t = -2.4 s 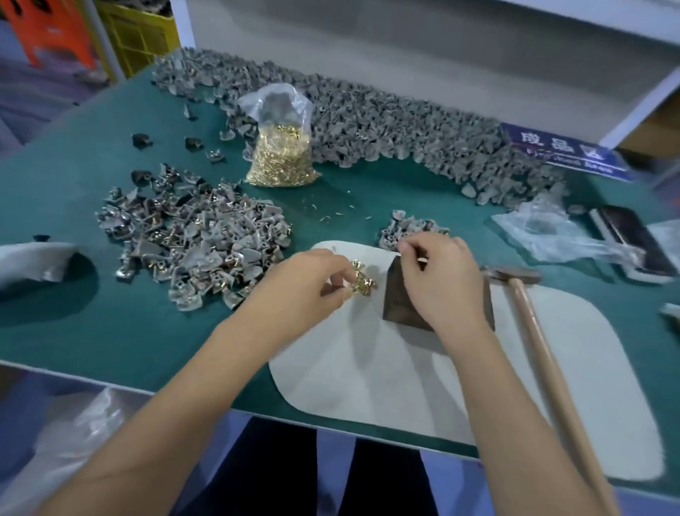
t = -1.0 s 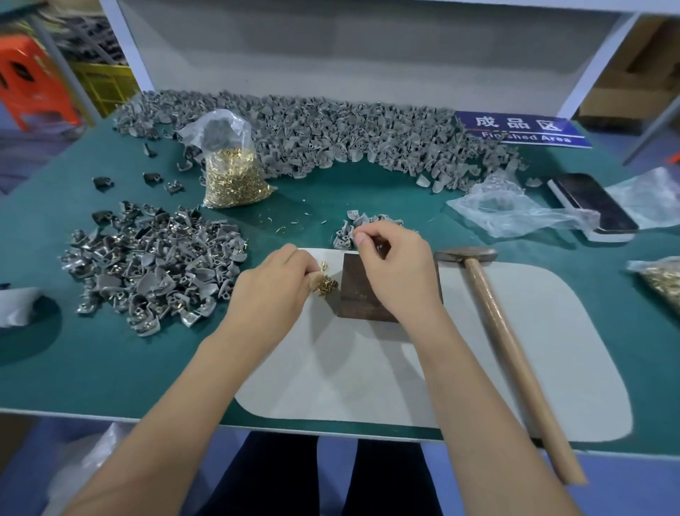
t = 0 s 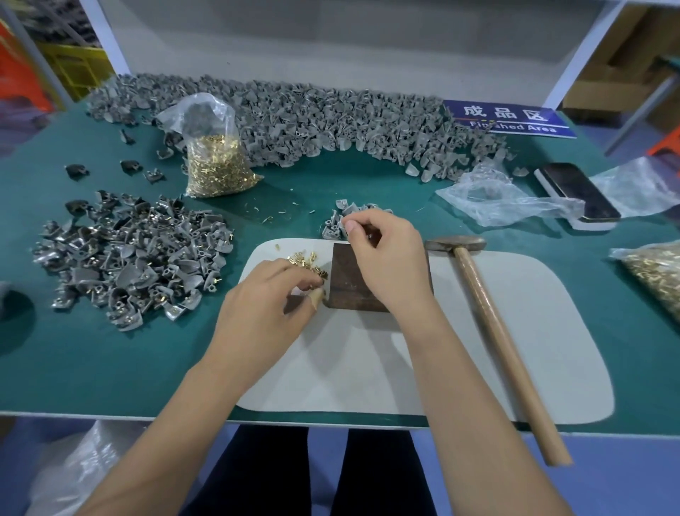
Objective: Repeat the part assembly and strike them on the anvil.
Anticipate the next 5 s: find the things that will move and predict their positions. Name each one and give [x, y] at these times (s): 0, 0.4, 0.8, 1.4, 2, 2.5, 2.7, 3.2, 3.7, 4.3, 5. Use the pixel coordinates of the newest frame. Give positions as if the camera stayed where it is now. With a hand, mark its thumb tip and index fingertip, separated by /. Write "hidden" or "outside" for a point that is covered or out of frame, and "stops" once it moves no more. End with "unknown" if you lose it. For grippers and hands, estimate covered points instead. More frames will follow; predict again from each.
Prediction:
small grey plastic clip: hidden hidden hidden hidden [341, 195] [345, 203] [348, 200] [356, 203] [362, 205] [364, 214] [362, 207]
left hand: [315, 296]/[318, 286] [317, 287]/[317, 288] [344, 212]/[354, 228] [330, 210]/[333, 201] [333, 197]/[341, 192] [335, 194]/[349, 185] [336, 191]/[350, 197] [356, 208]/[361, 189] [357, 209]/[362, 199] [354, 216]/[362, 209] [353, 209]/[357, 201]
right hand: [355, 222]/[345, 223] [355, 222]/[343, 221] [345, 228]/[349, 212] [382, 207]/[376, 208] [383, 204]/[378, 206] [385, 203]/[379, 198] [383, 205]/[379, 199] [380, 207]/[375, 202] [378, 207]/[376, 200] [370, 221]/[366, 213] [369, 212]/[364, 207]

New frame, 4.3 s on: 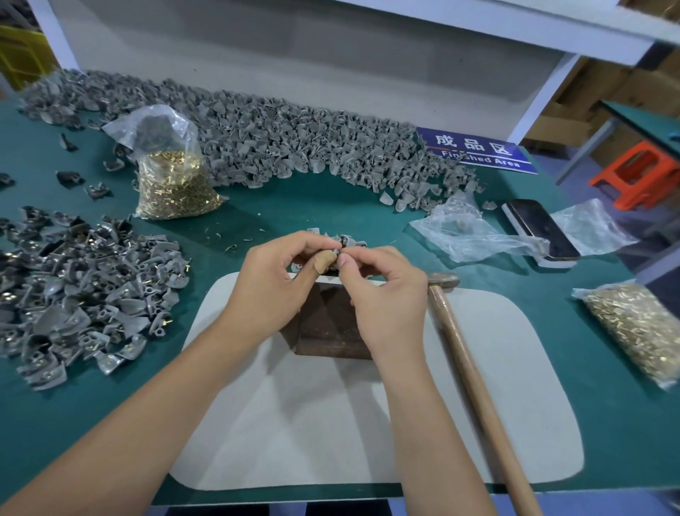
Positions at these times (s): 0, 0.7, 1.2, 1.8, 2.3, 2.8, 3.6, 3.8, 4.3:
wooden-handled hammer: [470, 378] [470, 378] [470, 378] [470, 378] [470, 378] [470, 378] [454, 295] [415, 285] [385, 288]
small grey plastic clip: [338, 253] [336, 246] [332, 246] [338, 247] [335, 250] [335, 250] [348, 291] stops
left hand: [328, 254]/[336, 247] [327, 247]/[331, 240] [324, 246]/[331, 240] [327, 250]/[334, 244] [323, 255]/[335, 247] [330, 252]/[334, 246] [341, 288]/[342, 285] [335, 285]/[338, 281] [333, 285]/[337, 280]
right hand: [344, 261]/[340, 253] [343, 250]/[338, 246] [337, 253]/[333, 239] [343, 254]/[337, 256] [339, 259]/[331, 262] [342, 253]/[337, 245] [463, 300]/[455, 317] [432, 287]/[420, 305] [401, 287]/[391, 314]

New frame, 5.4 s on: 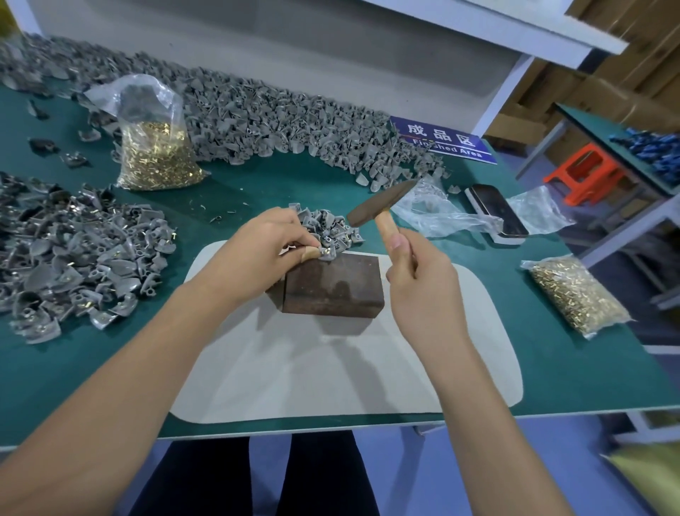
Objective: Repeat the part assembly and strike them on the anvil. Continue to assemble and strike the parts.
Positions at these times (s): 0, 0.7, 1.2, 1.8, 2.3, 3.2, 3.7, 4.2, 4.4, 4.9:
wooden-handled hammer: [390, 234] [420, 265] [423, 320] stops
left hand: [315, 250]/[317, 247] [315, 250]/[316, 247] [308, 250]/[307, 245] [100, 231]/[92, 224] [211, 247]/[221, 239] [306, 214]/[309, 224] [272, 235]/[279, 220] [288, 235]/[294, 223] [278, 236]/[295, 227] [286, 240]/[293, 226]
right hand: [400, 238]/[390, 264] [426, 281]/[420, 254] [358, 242]/[357, 246] [195, 233]/[190, 239] [302, 227]/[304, 252] [315, 224]/[311, 215] [334, 214]/[330, 214] [333, 211]/[330, 210] stops

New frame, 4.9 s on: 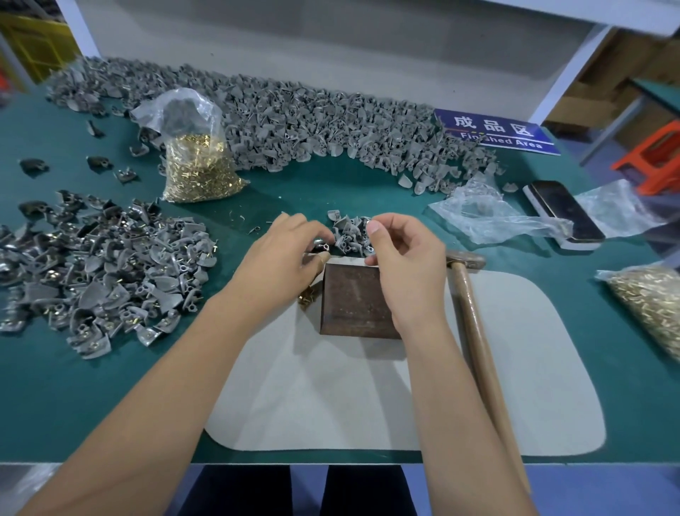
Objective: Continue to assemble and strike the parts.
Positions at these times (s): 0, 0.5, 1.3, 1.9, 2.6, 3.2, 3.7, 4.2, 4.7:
small grey plastic clip: [320, 247] [332, 241] [354, 229] [352, 225] [347, 231] [347, 232] [347, 234] [350, 228] [352, 234]
left hand: [325, 251]/[332, 236] [318, 234]/[327, 216] [345, 236]/[351, 223] [343, 230]/[350, 216] [335, 232]/[345, 224] [341, 228]/[347, 224] [341, 230]/[347, 222] [339, 228]/[346, 219] [345, 235]/[352, 226]
right hand: [375, 220]/[373, 219] [371, 223]/[369, 222] [362, 231]/[358, 226] [362, 231]/[356, 230] [356, 238]/[352, 241] [355, 235]/[348, 235] [357, 239]/[353, 239] stops

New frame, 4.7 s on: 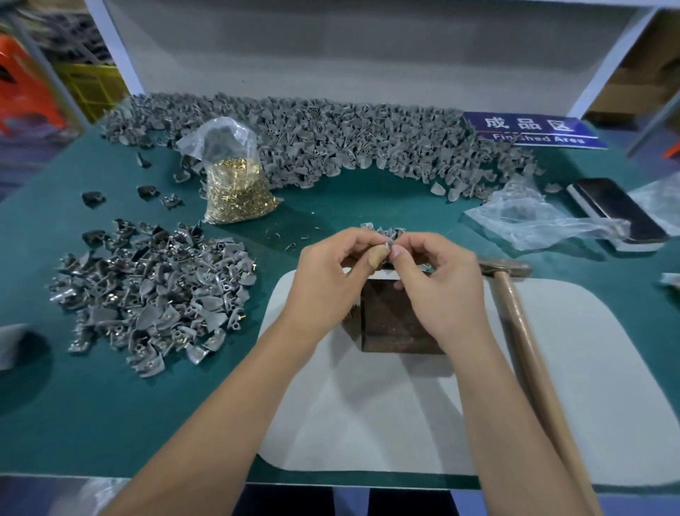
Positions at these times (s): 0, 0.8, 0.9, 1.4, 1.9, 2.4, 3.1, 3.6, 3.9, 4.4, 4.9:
wooden-handled hammer: [531, 360] [531, 360] [531, 360] [531, 360] [531, 360] [512, 304] [467, 283] [468, 281] [472, 277] [463, 280] [460, 285]
small grey plastic clip: [389, 248] [394, 243] [394, 244] [394, 243] [396, 240] [412, 285] [409, 283] stops
left hand: [382, 249]/[389, 240] [386, 244]/[389, 240] [386, 244]/[389, 240] [385, 244]/[387, 239] [385, 242]/[387, 236] [406, 279]/[405, 280] [398, 278]/[399, 276] [397, 275]/[398, 274] stops
right hand: [396, 250]/[391, 248] [401, 247]/[398, 249] [402, 246]/[398, 249] [400, 246]/[395, 247] [412, 235]/[414, 224] [513, 298]/[526, 301] [476, 273]/[465, 300] [481, 273]/[475, 309] [483, 270]/[477, 310] [478, 272]/[475, 313] [476, 276]/[474, 317]

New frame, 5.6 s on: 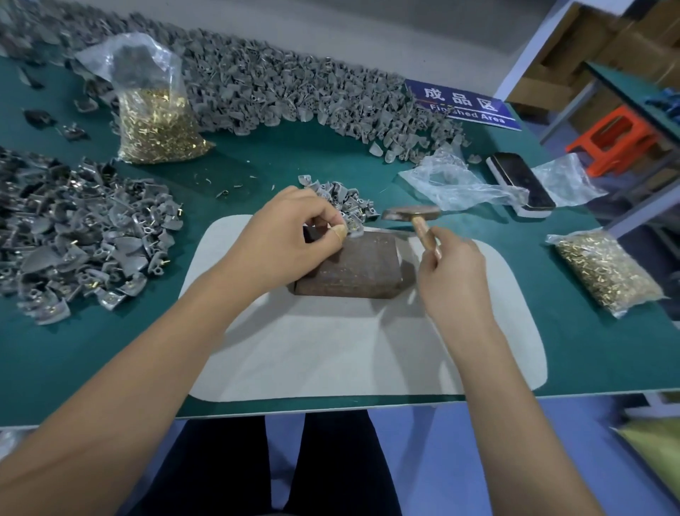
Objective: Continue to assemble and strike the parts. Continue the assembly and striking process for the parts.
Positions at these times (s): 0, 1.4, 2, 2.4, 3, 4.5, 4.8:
wooden-handled hammer: [427, 238] [436, 290] stops
left hand: [342, 229]/[338, 235] [89, 221]/[88, 225] [93, 236]/[83, 230] [155, 275]/[160, 284] [246, 248]/[245, 246] [247, 180]/[255, 211] [302, 170]/[302, 176]
right hand: [437, 254]/[430, 235] [232, 223]/[229, 230] [266, 181]/[253, 187] [277, 184]/[265, 190] [303, 193]/[292, 201] [257, 202]/[251, 190] [340, 165]/[335, 168]

